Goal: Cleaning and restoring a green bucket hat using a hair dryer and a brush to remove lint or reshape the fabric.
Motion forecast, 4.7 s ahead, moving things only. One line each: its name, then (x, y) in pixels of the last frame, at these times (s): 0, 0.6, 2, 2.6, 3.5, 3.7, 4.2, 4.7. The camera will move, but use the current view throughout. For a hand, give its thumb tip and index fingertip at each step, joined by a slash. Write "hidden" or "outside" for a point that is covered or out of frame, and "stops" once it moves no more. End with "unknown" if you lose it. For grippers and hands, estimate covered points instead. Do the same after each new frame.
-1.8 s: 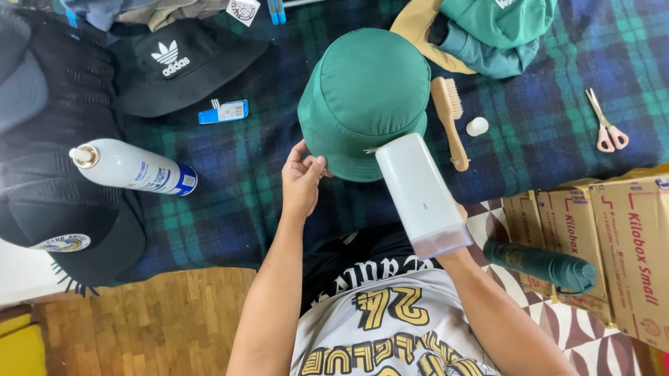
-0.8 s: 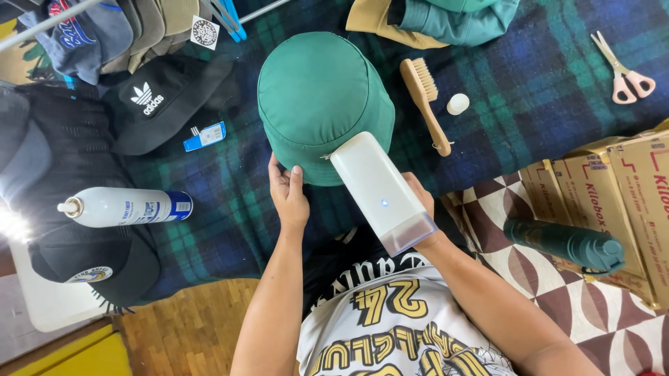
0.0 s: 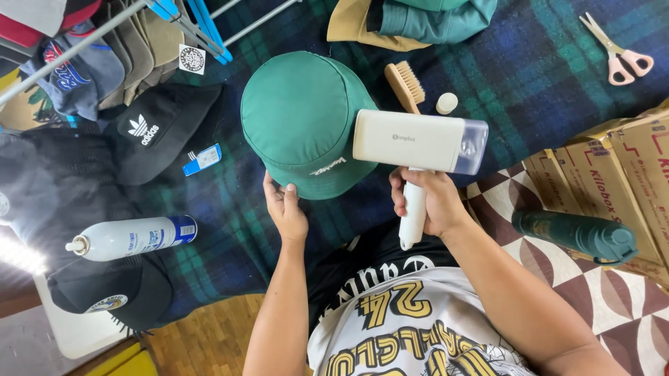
white handheld garment steamer: (418, 143) (420, 107) (418, 145) (373, 211) (273, 216) (261, 210) (228, 198) (207, 173)
left hand: (290, 186)/(273, 169) (289, 188)/(273, 169) (281, 190)/(278, 180) (285, 186)/(280, 180) (254, 194)/(270, 186) (250, 194)/(267, 185) (251, 193)/(269, 178) (245, 194)/(264, 171)
right hand: (404, 169)/(400, 174) (414, 137)/(412, 146) (404, 179)/(403, 184) (365, 232)/(369, 224) (287, 251)/(299, 226) (277, 252)/(287, 223) (237, 245)/(258, 215) (211, 218)/(232, 191)

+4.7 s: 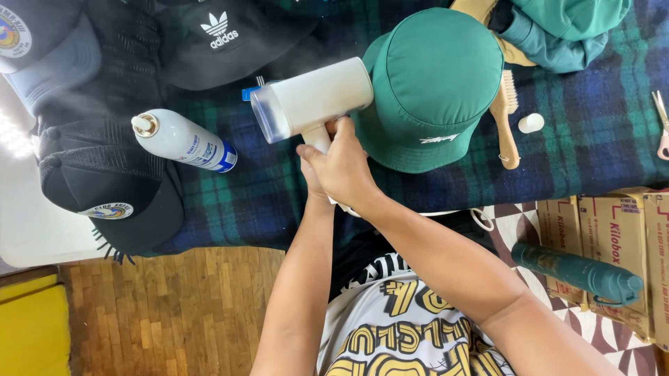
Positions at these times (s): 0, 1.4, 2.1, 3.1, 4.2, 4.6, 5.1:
white handheld garment steamer: (314, 100) (413, 205) (509, 179) (547, 113) (446, 202) (393, 203) (346, 173)
left hand: (309, 141)/(331, 126) (354, 145)/(355, 146) (404, 166)/(395, 157) (424, 163)/(454, 151) (361, 146)/(360, 147) (308, 139)/(306, 135) (286, 144)/(289, 144)
right hand: (302, 149)/(326, 130) (418, 245)/(432, 224) (496, 206)/(486, 204) (541, 149)/(519, 142) (455, 239)/(463, 220) (412, 239)/(419, 217) (360, 212)/(373, 191)

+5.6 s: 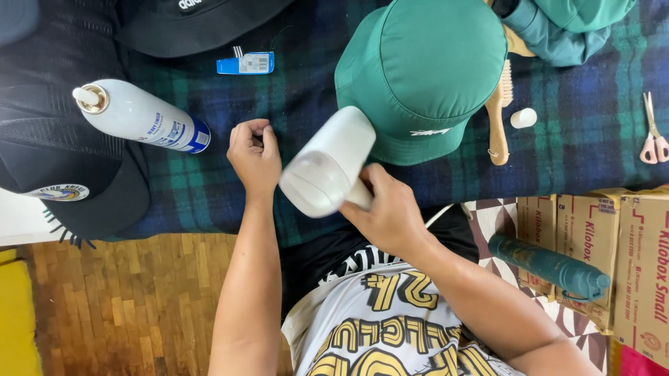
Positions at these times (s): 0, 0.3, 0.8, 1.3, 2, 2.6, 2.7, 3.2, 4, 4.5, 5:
white handheld garment steamer: (329, 161) (394, 196) (522, 139) (549, 45) (532, 22) (554, 57) (556, 44) (532, 117) (540, 98) (521, 127) (506, 144)
left hand: (264, 126)/(269, 126) (279, 126)/(278, 125) (388, 158)/(376, 143) (371, 166)/(363, 155) (390, 161)/(379, 157) (396, 158)/(387, 151) (402, 156)/(393, 151) (398, 158)/(392, 149) (396, 158)/(389, 149) (403, 156)/(393, 148) (386, 161)/(378, 147)
right hand: (345, 203)/(359, 181) (405, 234)/(417, 214) (518, 173)/(497, 169) (572, 73)/(533, 87) (558, 43)/(523, 67) (570, 93)/(529, 99) (571, 78)/(532, 88) (527, 152)/(517, 144) (536, 136)/(514, 139) (514, 161)/(493, 157) (490, 175)/(476, 170)

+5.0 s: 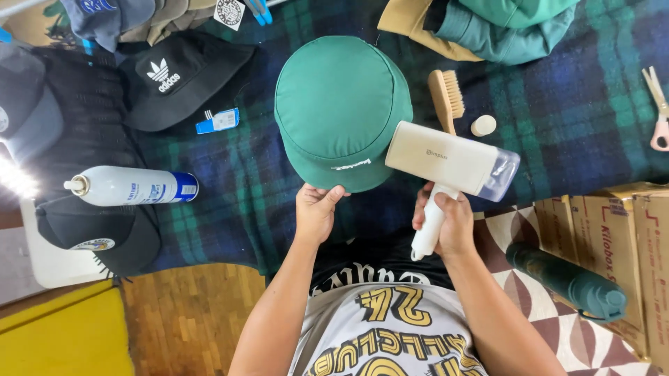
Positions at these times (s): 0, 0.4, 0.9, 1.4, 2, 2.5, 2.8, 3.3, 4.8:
white handheld garment steamer: (451, 161) (471, 127) (479, 119) (465, 54) (444, 0) (468, 32) (484, 109) (476, 164) (556, 101)
left hand: (342, 189)/(334, 178) (342, 191)/(335, 180) (344, 190)/(336, 179) (340, 190)/(336, 180) (342, 190)/(339, 181) (341, 190)/(337, 185) (344, 192)/(336, 185) (310, 181)/(314, 163) (299, 179)/(299, 176)
right hand: (438, 194)/(427, 189) (456, 170)/(441, 164) (469, 156)/(450, 152) (478, 78)/(456, 90) (461, 15)/(436, 29) (477, 58)/(459, 73) (489, 141)/(468, 149) (464, 206)/(445, 201) (557, 132)/(529, 131)

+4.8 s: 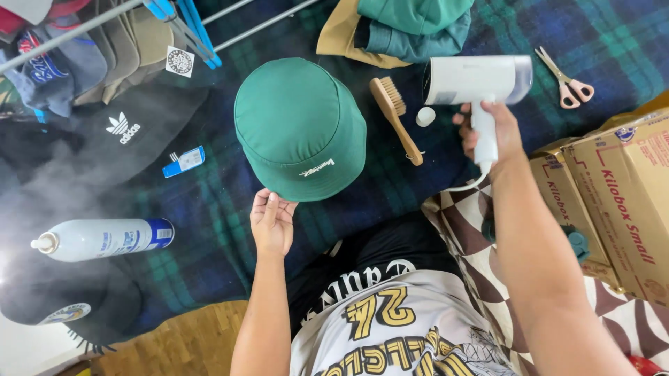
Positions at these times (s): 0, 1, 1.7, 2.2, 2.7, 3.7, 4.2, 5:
wooden bristle brush: (395, 119) (362, 127) (356, 90) (373, 68) (362, 92) (350, 197) (276, 213) (265, 175)
left hand: (273, 195)/(272, 193) (283, 194)/(282, 194) (276, 205)/(275, 203) (279, 203)/(276, 201) (281, 199)/(281, 198) (282, 193)/(283, 193) (283, 192)/(284, 186) (227, 205)/(259, 179)
right hand: (485, 104)/(464, 108) (388, 152)/(388, 118) (380, 95)/(362, 79) (389, 89)/(377, 61) (383, 97)/(366, 80) (363, 201)/(348, 198) (287, 225)/(272, 211) (264, 208)/(242, 188)

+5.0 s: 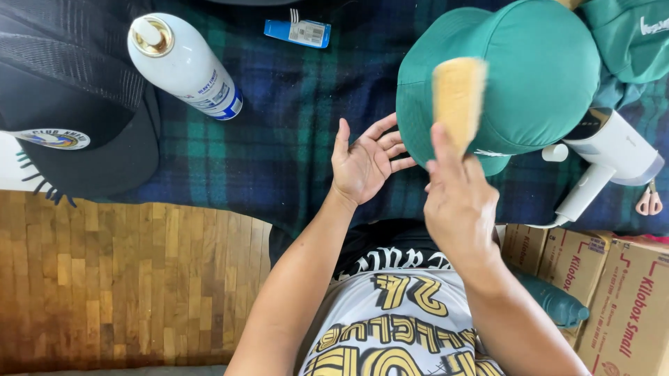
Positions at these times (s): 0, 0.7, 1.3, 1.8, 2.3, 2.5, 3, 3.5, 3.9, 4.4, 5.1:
wooden bristle brush: (456, 131) (402, 115) (374, 109) (565, 144) (615, 89) outside (614, 51) (565, 147) (549, 136) (548, 171) (557, 137)
left hand: (337, 122)/(399, 118) (339, 120)/(399, 115) (348, 120)/(389, 115) (414, 161)/(409, 137) (416, 159)/(407, 138) (416, 158)/(409, 138) (416, 158)/(411, 136) (408, 159)/(406, 137) (383, 156)/(382, 136) (390, 157)/(387, 137) (390, 156)/(387, 136)
right hand: (428, 166)/(428, 130) (400, 138)/(396, 98) (378, 132)/(383, 78) (564, 167)/(586, 130) (633, 111)/(630, 68) outside (626, 56)/(604, 35) (563, 165)/(580, 138) (548, 151)/(564, 126) (544, 187)/(560, 162) (549, 157)/(574, 131)

